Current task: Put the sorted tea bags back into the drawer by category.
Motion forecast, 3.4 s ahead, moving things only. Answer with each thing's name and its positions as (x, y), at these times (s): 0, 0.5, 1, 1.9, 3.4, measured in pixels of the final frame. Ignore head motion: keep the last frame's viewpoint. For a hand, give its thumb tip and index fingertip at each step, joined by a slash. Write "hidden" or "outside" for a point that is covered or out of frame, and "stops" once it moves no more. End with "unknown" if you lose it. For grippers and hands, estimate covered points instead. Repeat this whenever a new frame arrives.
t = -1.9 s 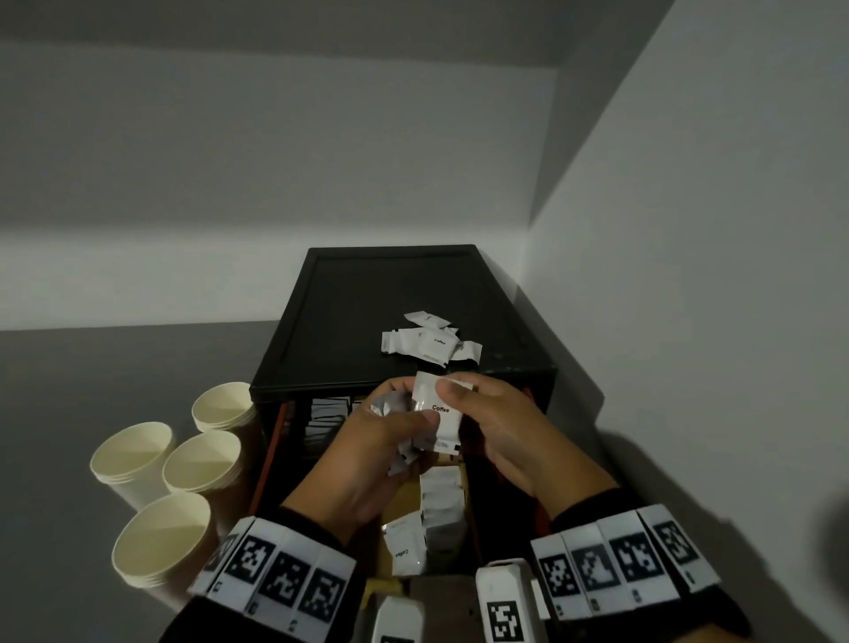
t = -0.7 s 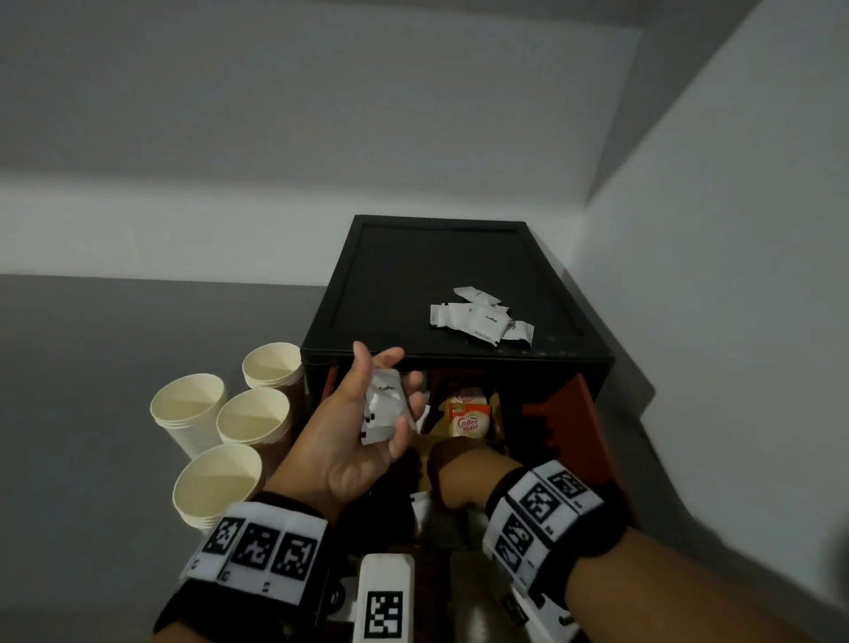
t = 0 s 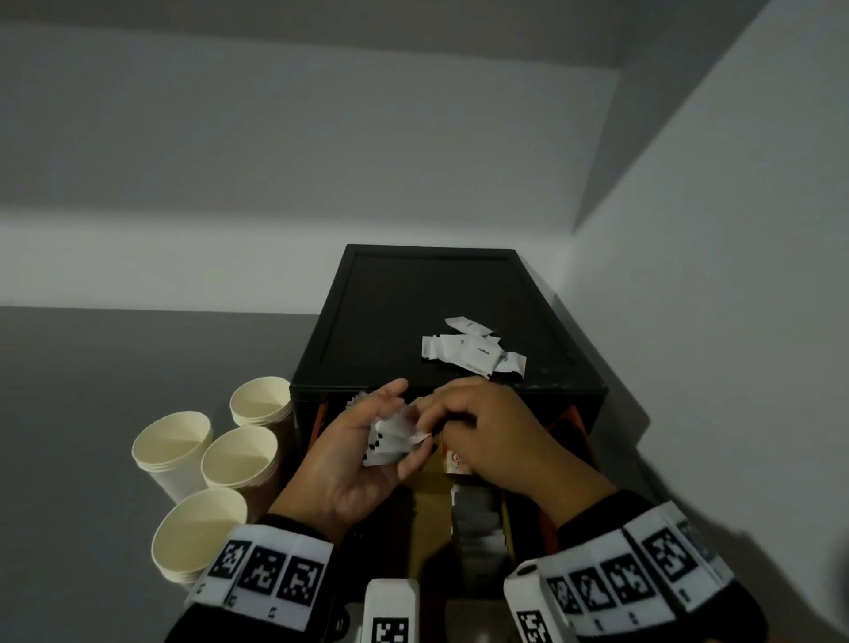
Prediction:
handful of white sachets: (391, 437) (386, 405) (408, 389) (365, 371) (354, 386)
left hand: (408, 392)/(417, 377) (378, 349)/(397, 344) (436, 360)/(424, 339) (381, 344)/(375, 335) (374, 375)/(366, 355)
right hand: (442, 421)/(410, 422) (456, 368)/(459, 360) (485, 347)/(495, 323) (436, 379)/(419, 365) (439, 370)/(408, 365)

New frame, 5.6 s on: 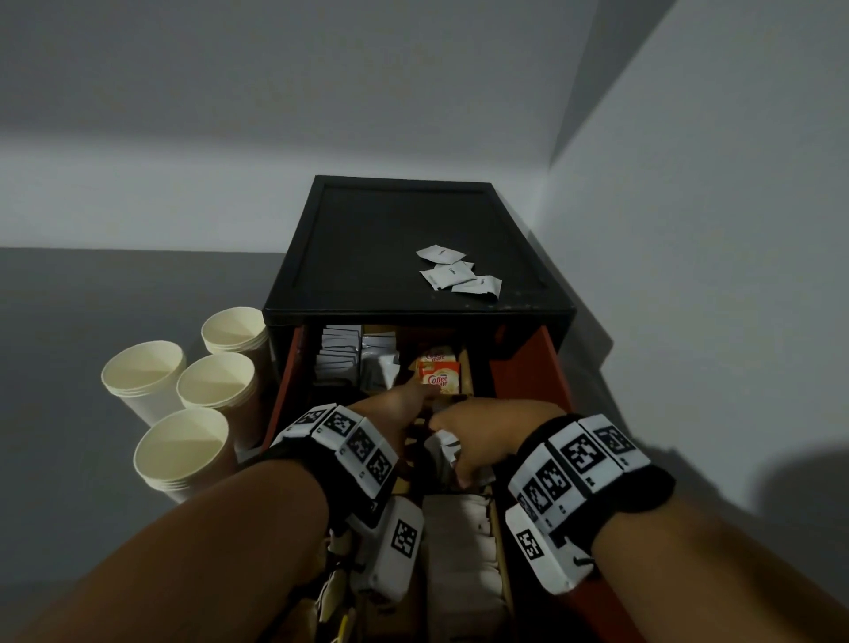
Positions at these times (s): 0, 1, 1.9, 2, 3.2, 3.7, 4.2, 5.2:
handful of white sachets: (444, 453) hidden (445, 404) (446, 401) (445, 401) (454, 404) (454, 406) (449, 409)
left hand: (442, 389)/(447, 413) (442, 363)/(481, 395) (437, 362)/(476, 390) (433, 365)/(478, 390) (434, 367)/(473, 393) (432, 360)/(476, 397) (429, 376)/(472, 405) (439, 390)/(474, 429)
right hand: (459, 477)/(446, 451) (454, 459)/(440, 431) (458, 451)/(458, 392) (459, 459)/(455, 399) (483, 450)/(458, 393) (489, 499)/(462, 447) (474, 450)/(467, 461) (477, 444)/(456, 427)

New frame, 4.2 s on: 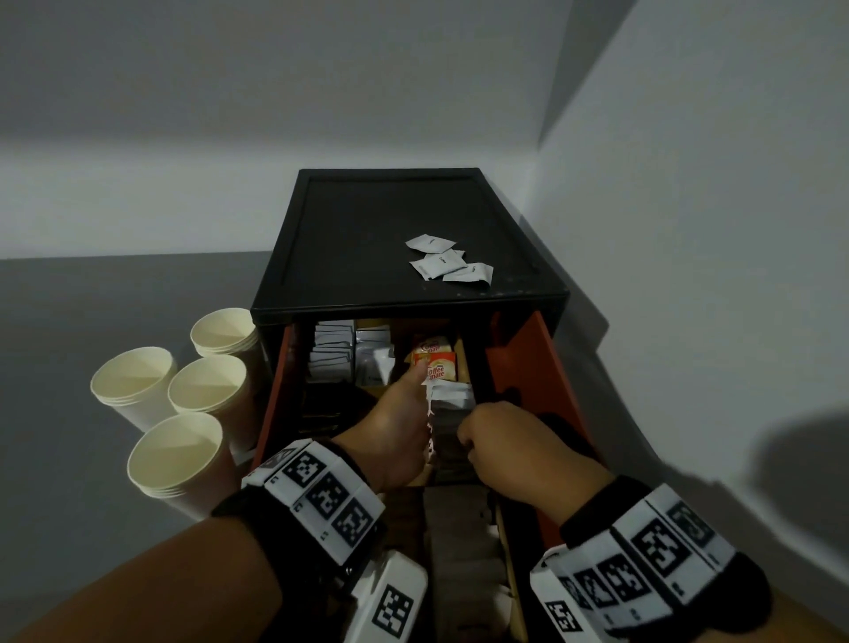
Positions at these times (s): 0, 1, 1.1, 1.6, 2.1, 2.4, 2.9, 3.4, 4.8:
small bunch of white sachets: (446, 262) (446, 262) (446, 262) (446, 262) (441, 258) (432, 245) (413, 279) (423, 263) (432, 342)
left hand: (423, 367)/(467, 394) (433, 381)/(470, 418) (433, 388)/(471, 429) (433, 360)/(464, 387) (449, 330)/(453, 346) (424, 240)/(426, 248) (402, 240)/(400, 238) (378, 248)/(383, 250) (409, 337)/(424, 336)
right hand: (472, 439)/(465, 451) (474, 433)/(453, 418) (475, 419)/(458, 416) (464, 422)/(451, 371) (444, 273)/(456, 231) (414, 276)/(427, 239) (405, 312)/(407, 275) (445, 271)/(425, 272) (463, 348)/(467, 356)

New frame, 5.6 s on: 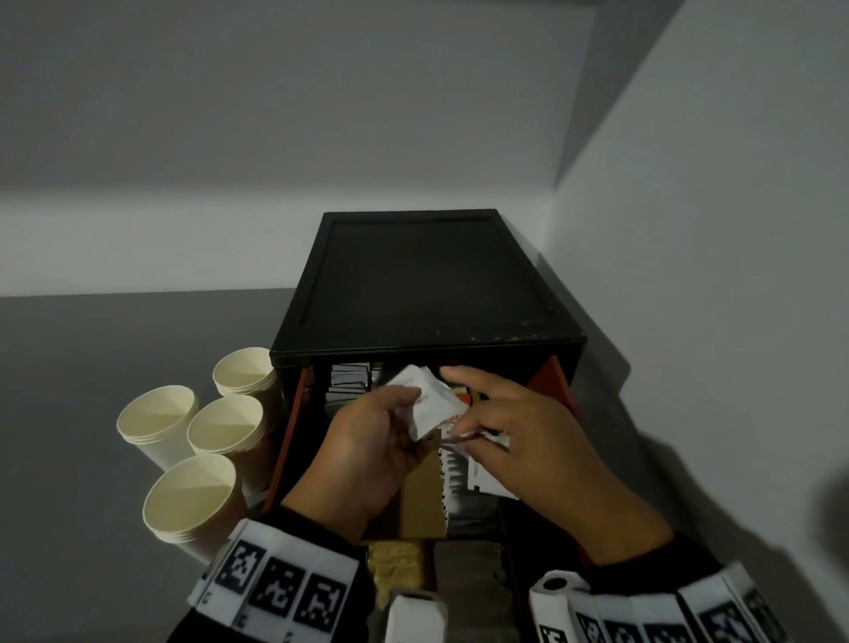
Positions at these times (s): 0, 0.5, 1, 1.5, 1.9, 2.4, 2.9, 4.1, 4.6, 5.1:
small bunch of white sachets: (440, 412) (469, 421) (461, 407) (432, 403) (431, 419) (428, 423) (435, 401) (446, 389) (441, 389) (445, 435)
left hand: (418, 390)/(431, 381) (428, 375)/(456, 386) (420, 386)/(428, 380) (427, 386)/(456, 383) (439, 413)/(455, 393) (425, 396)/(443, 383) (402, 392)/(417, 381) (429, 407)/(432, 380) (437, 412)/(451, 386) (443, 440)/(462, 437)
right hand: (449, 437)/(443, 440) (462, 402)/(464, 401) (492, 378)/(487, 392) (450, 417)/(434, 426) (462, 418)/(437, 422) (441, 422)/(450, 445) (478, 386)/(480, 403) (479, 384)/(473, 390) (470, 384)/(471, 391) (449, 433)/(451, 355)

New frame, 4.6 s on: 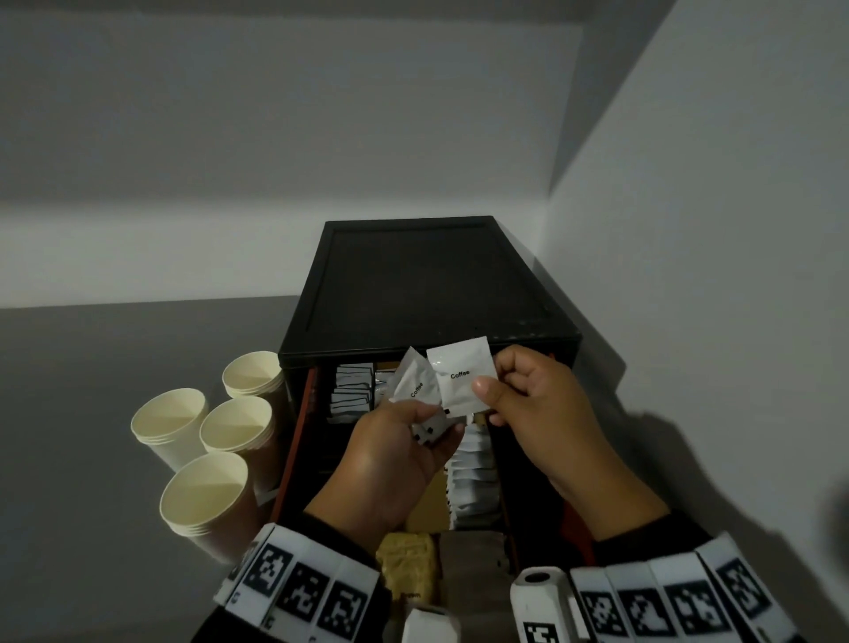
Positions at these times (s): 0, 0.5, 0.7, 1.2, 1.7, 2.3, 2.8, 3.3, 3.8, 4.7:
small bunch of white sachets: (443, 383) (447, 427) (467, 426) (472, 437) (457, 443) (458, 438) (460, 440) (458, 438) (460, 437) (454, 431)
left hand: (440, 406)/(452, 382) (446, 432)/(463, 429) (462, 446)/(477, 436) (437, 421)/(443, 439) (443, 414)/(485, 444) (437, 415)/(470, 436) (441, 418)/(482, 453) (440, 419)/(479, 457) (450, 415)/(485, 447) (444, 406)/(479, 426)
right hand: (470, 377)/(471, 383) (451, 425)/(452, 352) (462, 452)/(435, 405) (477, 448)/(469, 424) (470, 484)/(461, 407) (482, 488)/(477, 414) (485, 454)/(469, 437) (474, 436)/(466, 436) (477, 458)/(458, 445) (481, 451)/(464, 446)

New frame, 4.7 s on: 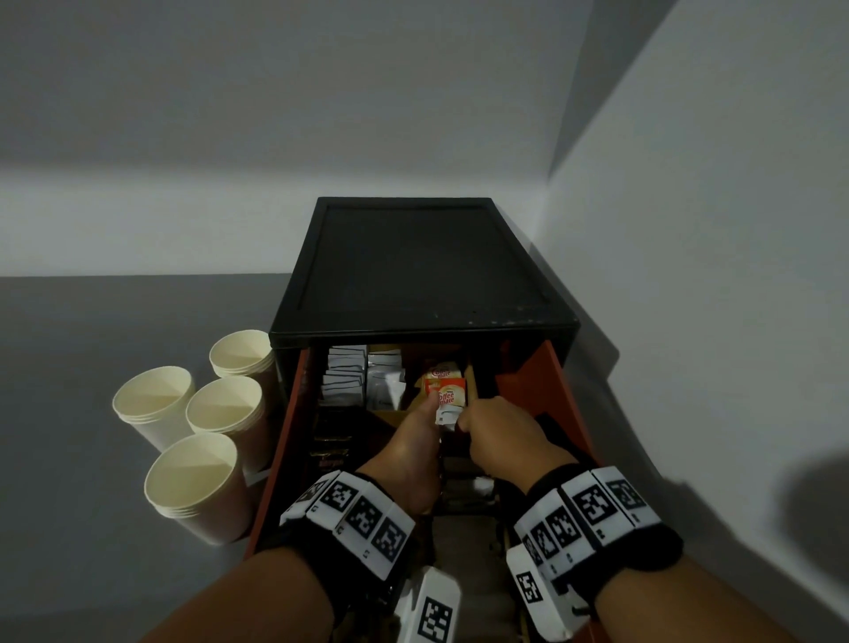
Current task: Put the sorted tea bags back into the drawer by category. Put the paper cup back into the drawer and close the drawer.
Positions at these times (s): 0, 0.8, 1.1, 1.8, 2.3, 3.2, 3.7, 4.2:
stack of white paper cups: (199, 485) (199, 485) (199, 485) (199, 485) (199, 485) (196, 491) (67, 448) (363, 292)
left hand: (440, 390)/(474, 411) (436, 389)/(458, 404) (433, 389)/(472, 407) (447, 387)/(484, 418) (432, 381)/(465, 405) (215, 550)/(175, 472) (132, 498)/(114, 389) (236, 446)/(185, 407)
right hand: (475, 437)/(458, 431) (451, 481)/(451, 417) (451, 490)/(450, 422) (469, 473)/(455, 416) (452, 450)/(443, 399) (365, 381)/(320, 363) (218, 444)/(255, 345) (301, 351)/(363, 251)

